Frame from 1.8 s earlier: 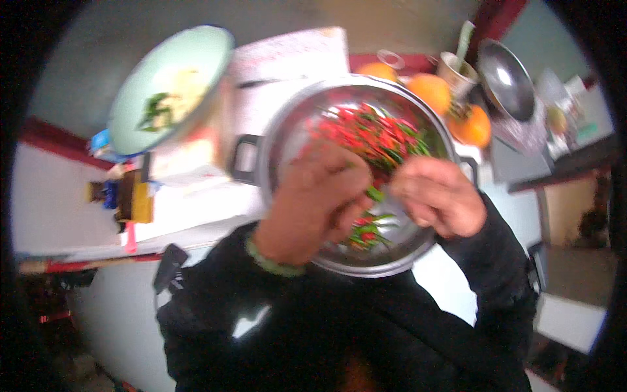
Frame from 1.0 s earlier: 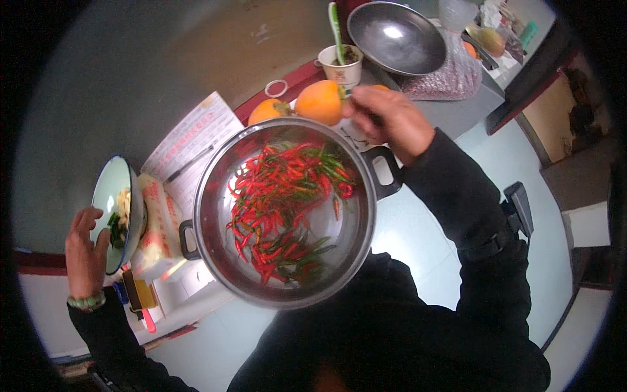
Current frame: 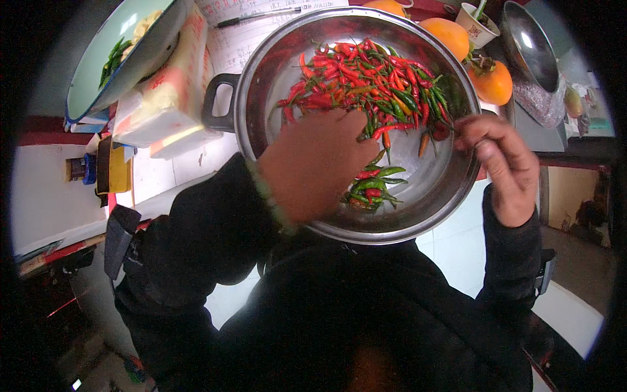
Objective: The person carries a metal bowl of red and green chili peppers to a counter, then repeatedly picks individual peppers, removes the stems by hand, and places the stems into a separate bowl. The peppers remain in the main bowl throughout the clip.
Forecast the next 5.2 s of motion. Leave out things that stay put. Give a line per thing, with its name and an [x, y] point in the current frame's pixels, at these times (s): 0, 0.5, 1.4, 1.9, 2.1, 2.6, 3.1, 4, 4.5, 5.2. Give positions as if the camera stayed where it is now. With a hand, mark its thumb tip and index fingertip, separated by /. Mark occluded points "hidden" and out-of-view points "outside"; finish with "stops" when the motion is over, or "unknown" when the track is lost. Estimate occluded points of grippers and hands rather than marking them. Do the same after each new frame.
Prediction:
small green chili pepper: hidden hidden [395, 138] [392, 146] [394, 150] [391, 126] [399, 123] hidden hidden hidden
small green chili pepper: hidden hidden hidden hidden hidden hidden hidden hidden [322, 114] [385, 142]
left hand: [346, 165]/[353, 153] [305, 130]/[317, 116] [315, 122]/[316, 117] [359, 140]/[369, 115] [381, 152]/[381, 143] [374, 132]/[367, 127] [368, 124]/[371, 124] [269, 107]/[296, 100] [345, 133]/[363, 120] [367, 178]/[370, 178]
right hand: [477, 152]/[462, 138] [384, 171]/[368, 153] [413, 150]/[394, 138] [409, 158]/[406, 140] [403, 159]/[403, 146] [415, 127]/[412, 118] [460, 101]/[443, 101] [389, 165]/[387, 164] [420, 123]/[407, 128] [422, 127]/[401, 117]

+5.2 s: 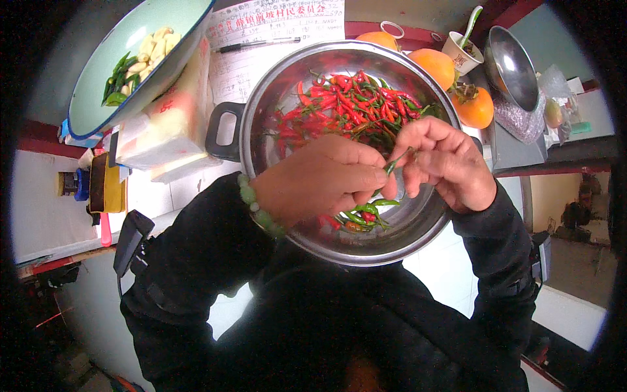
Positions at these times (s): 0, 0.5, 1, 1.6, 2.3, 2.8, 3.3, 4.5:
small green chili pepper: [389, 168] [390, 183] [383, 179] hidden hidden hidden hidden hidden
left hand: [375, 200]/[376, 200] [357, 211]/[370, 208] [357, 209]/[360, 198] [305, 128]/[322, 147] [356, 207]/[358, 197] [331, 207]/[333, 195] [307, 203]/[308, 188] [334, 154]/[331, 147]
right hand: [421, 153]/[403, 145] [404, 184]/[401, 182] [448, 147]/[437, 166] [413, 180]/[410, 176] [488, 157]/[494, 160] [483, 153]/[484, 152] [461, 135]/[458, 129] [408, 139]/[388, 122]

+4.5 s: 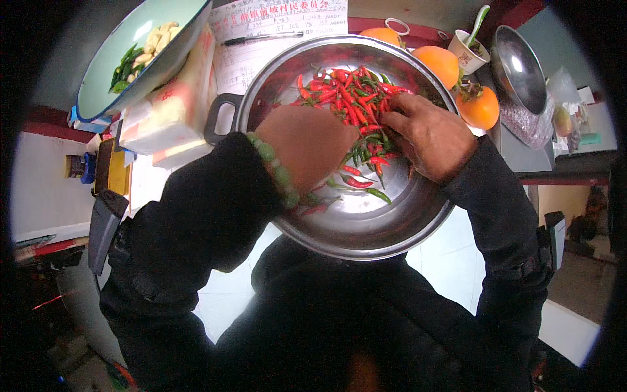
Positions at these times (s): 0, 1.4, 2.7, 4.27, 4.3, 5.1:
small green chili pepper: hidden [370, 141] [384, 177] hidden hidden hidden
left hand: [332, 148]/[330, 141] [335, 160]/[328, 150] [373, 178]/[364, 185] [107, 27]/[121, 28] [110, 26]/[123, 27] [229, 170]/[236, 148]
right hand: [409, 136]/[390, 119] [381, 156]/[382, 146] [402, 180]/[394, 178] [470, 103]/[468, 98] [468, 103]/[467, 99] [406, 130]/[383, 100]

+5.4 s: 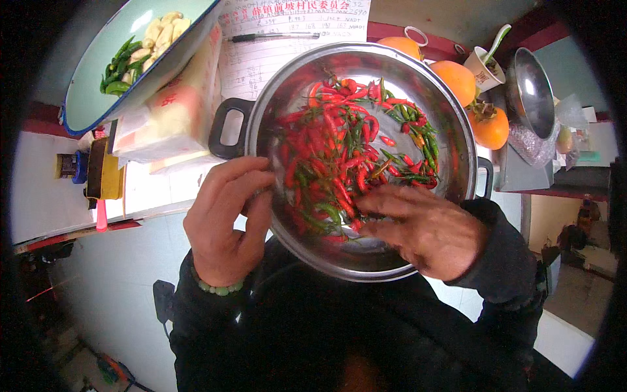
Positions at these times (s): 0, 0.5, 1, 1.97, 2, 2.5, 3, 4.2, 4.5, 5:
small green chili pepper: hidden hidden hidden hidden hidden hidden [401, 173] [390, 142] [392, 169] [293, 177]
left hand: [255, 190]/[263, 174] [251, 177]/[262, 163] [254, 165]/[263, 153] [259, 162]/[268, 150] [260, 162]/[269, 150] [264, 162]/[271, 151] [265, 153]/[277, 135] [377, 151]/[367, 149] [379, 166]/[374, 161] [263, 159]/[305, 153]
right hand: [405, 240]/[370, 221] [428, 219]/[402, 210] [397, 162]/[390, 149] [420, 193]/[403, 192] [420, 189]/[404, 188] [394, 194]/[395, 182] [411, 158]/[405, 150] [408, 143]/[405, 137] [408, 167]/[405, 168] [418, 184]/[402, 188]

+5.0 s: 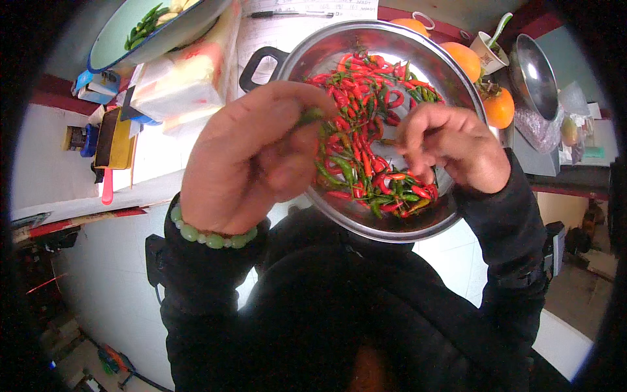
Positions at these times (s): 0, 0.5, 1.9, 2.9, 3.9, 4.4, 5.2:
steel pot with black handles: [382, 131] [382, 131] [382, 131] [382, 131] [379, 130] [369, 127] [369, 127]
small green chili pepper: [312, 116] hidden [397, 111] hidden hidden hidden hidden
plump green chili pepper: hidden [345, 158] [403, 149] hidden hidden hidden hidden
left hand: [285, 93]/[323, 97] [245, 103]/[280, 106] [401, 130]/[386, 136] [126, 21]/[125, 17] [321, 201]/[342, 179] [286, 184]/[292, 175] [285, 186]/[296, 169]
right hand: [429, 144]/[415, 147] [359, 169]/[361, 151] [417, 159]/[409, 158] [496, 126]/[496, 137] [460, 115]/[443, 88] [453, 173]/[428, 153] [436, 99]/[416, 85]

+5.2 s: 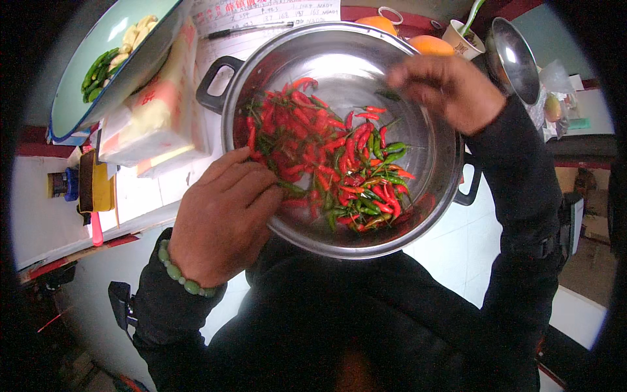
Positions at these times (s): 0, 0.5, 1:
pointed green chili pepper: hidden [400, 127] [411, 99]
left hand: [264, 214]/[272, 197] [260, 216]/[274, 195] [259, 219]/[298, 179]
right hand: [411, 100]/[387, 88] [407, 145]/[407, 139] [416, 124]/[406, 131]

